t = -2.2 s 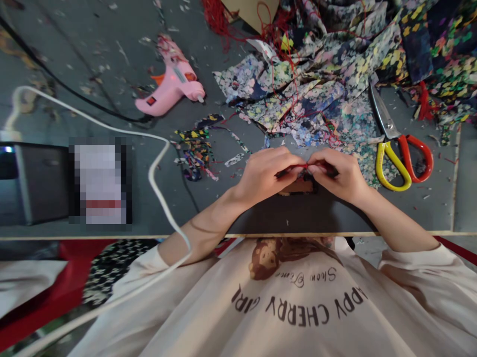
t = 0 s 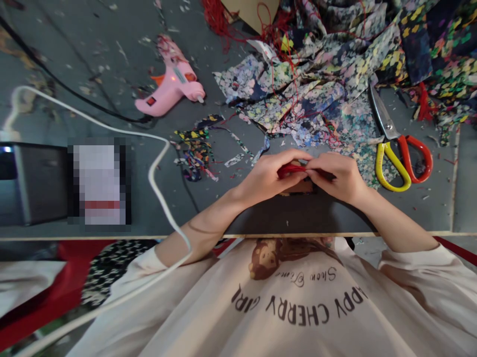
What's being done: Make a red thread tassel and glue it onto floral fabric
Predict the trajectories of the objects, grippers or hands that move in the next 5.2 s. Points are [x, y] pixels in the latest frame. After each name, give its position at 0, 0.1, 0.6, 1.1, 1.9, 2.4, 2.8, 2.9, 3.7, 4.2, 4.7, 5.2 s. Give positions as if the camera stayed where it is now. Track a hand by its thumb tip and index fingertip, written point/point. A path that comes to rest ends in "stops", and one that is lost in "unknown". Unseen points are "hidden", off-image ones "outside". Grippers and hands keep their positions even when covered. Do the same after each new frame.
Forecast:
left hand: [306, 174]/[311, 161] [305, 172]/[310, 163] [305, 171]/[303, 168] [308, 179]/[317, 156] [305, 170]/[304, 172] [305, 172]/[302, 173] [305, 173]/[299, 172] [305, 173]/[300, 173] [309, 175]/[301, 172] [311, 174]/[303, 172] [310, 171]/[304, 171] [312, 171]/[300, 168]
right hand: [308, 169]/[303, 176] [308, 169]/[305, 176] [310, 167]/[310, 175] [309, 173]/[307, 179] [310, 168]/[309, 172] [310, 169]/[309, 173] [318, 166]/[308, 161] [316, 167]/[306, 163] [306, 171]/[302, 173] [308, 170]/[306, 174] [307, 169]/[304, 171] [306, 168]/[304, 171]

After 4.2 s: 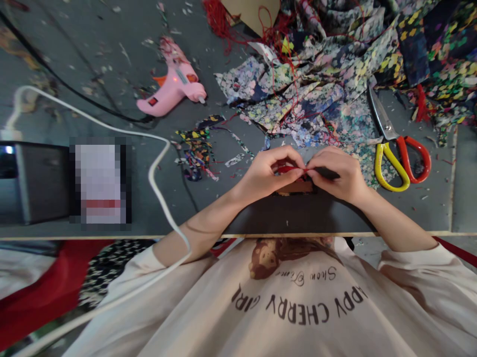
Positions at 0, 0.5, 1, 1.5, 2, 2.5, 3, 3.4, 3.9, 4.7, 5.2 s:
red thread tassel: [292, 170] [291, 168] [292, 168] [292, 168] [293, 169] [297, 168] [296, 167] [303, 166] [303, 168] [304, 171] [305, 167]

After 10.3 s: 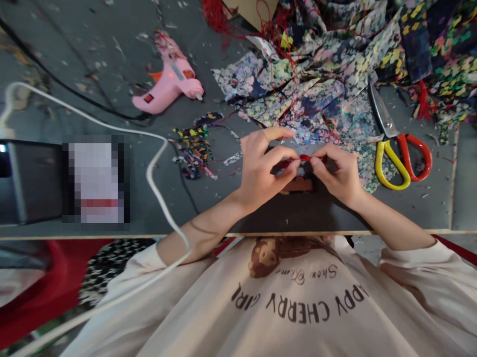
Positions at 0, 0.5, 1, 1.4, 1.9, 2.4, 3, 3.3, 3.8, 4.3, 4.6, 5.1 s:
red thread tassel: [303, 159] [304, 159] [302, 159] [305, 160] [301, 163] [296, 175] [300, 176] [300, 177] [302, 179] [305, 175] [304, 173] [301, 167]
left hand: [298, 159]/[297, 161] [302, 167]/[302, 169] [304, 167]/[304, 171] [302, 167]/[303, 171] [302, 167]/[299, 162] [310, 172]/[302, 177] [311, 178]/[299, 177] [305, 172]/[300, 175] [305, 176]/[301, 178] [310, 177]/[302, 181] [307, 169]/[304, 166] [305, 169]/[300, 173]
right hand: [312, 159]/[312, 169] [311, 157]/[312, 167] [305, 157]/[311, 165] [308, 156]/[309, 166] [310, 158]/[308, 168] [308, 167]/[306, 177] [308, 167]/[306, 178] [304, 173]/[306, 181] [306, 175]/[310, 184] [307, 167]/[309, 177] [309, 164]/[310, 175] [305, 162]/[307, 173]

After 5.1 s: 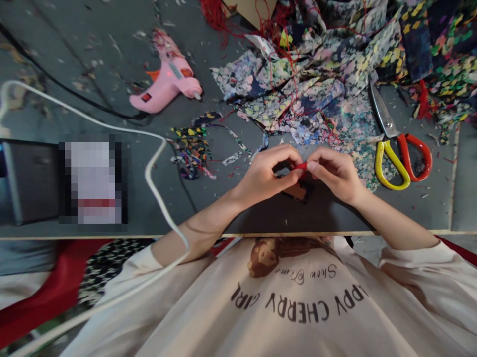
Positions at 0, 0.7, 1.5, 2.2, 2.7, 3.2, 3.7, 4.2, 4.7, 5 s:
red thread tassel: [300, 167] [295, 166] [294, 165] [292, 165] [292, 165] [290, 165] [289, 170] [293, 169] [294, 185] [293, 189]
left hand: [304, 169]/[300, 174] [312, 177]/[296, 168] [302, 171]/[298, 171] [306, 170]/[299, 172] [301, 170]/[297, 171] [300, 169]/[297, 171] [295, 171]/[294, 173] [300, 171]/[298, 173] [304, 189]/[300, 191] [308, 196]/[297, 196]
right hand: [305, 162]/[307, 173] [305, 164]/[306, 173] [305, 160]/[306, 172] [304, 161]/[305, 172] [304, 162]/[305, 173] [304, 164]/[305, 175] [304, 168]/[306, 178] [307, 168]/[309, 178] [303, 177]/[302, 187] [301, 183]/[301, 190]

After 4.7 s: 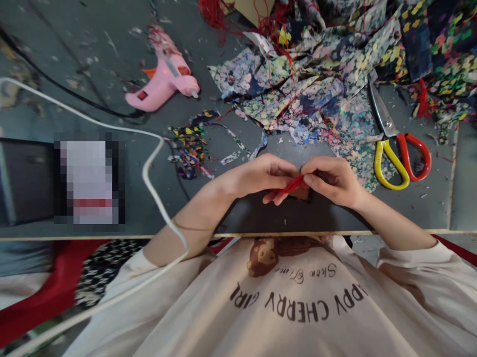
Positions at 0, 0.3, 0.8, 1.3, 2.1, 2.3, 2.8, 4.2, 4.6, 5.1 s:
red thread tassel: [293, 184] [291, 189] [289, 191] [300, 171] [302, 168] [304, 165] [302, 158] [301, 159] [303, 160] [300, 165]
left hand: [303, 189]/[299, 190] [307, 196]/[296, 196] [309, 195]/[299, 200] [299, 170]/[296, 173] [302, 165]/[297, 169] [302, 167]/[301, 170] [300, 168]/[307, 169] [296, 167]/[301, 167] [301, 172]/[298, 167] [300, 168]/[304, 161]
right hand: [302, 177]/[301, 186] [300, 182]/[300, 190] [301, 183]/[300, 192] [301, 178]/[306, 187] [304, 169]/[307, 178] [304, 166]/[307, 176] [302, 156]/[307, 166] [305, 156]/[310, 165] [307, 157]/[312, 165] [302, 163]/[307, 173]

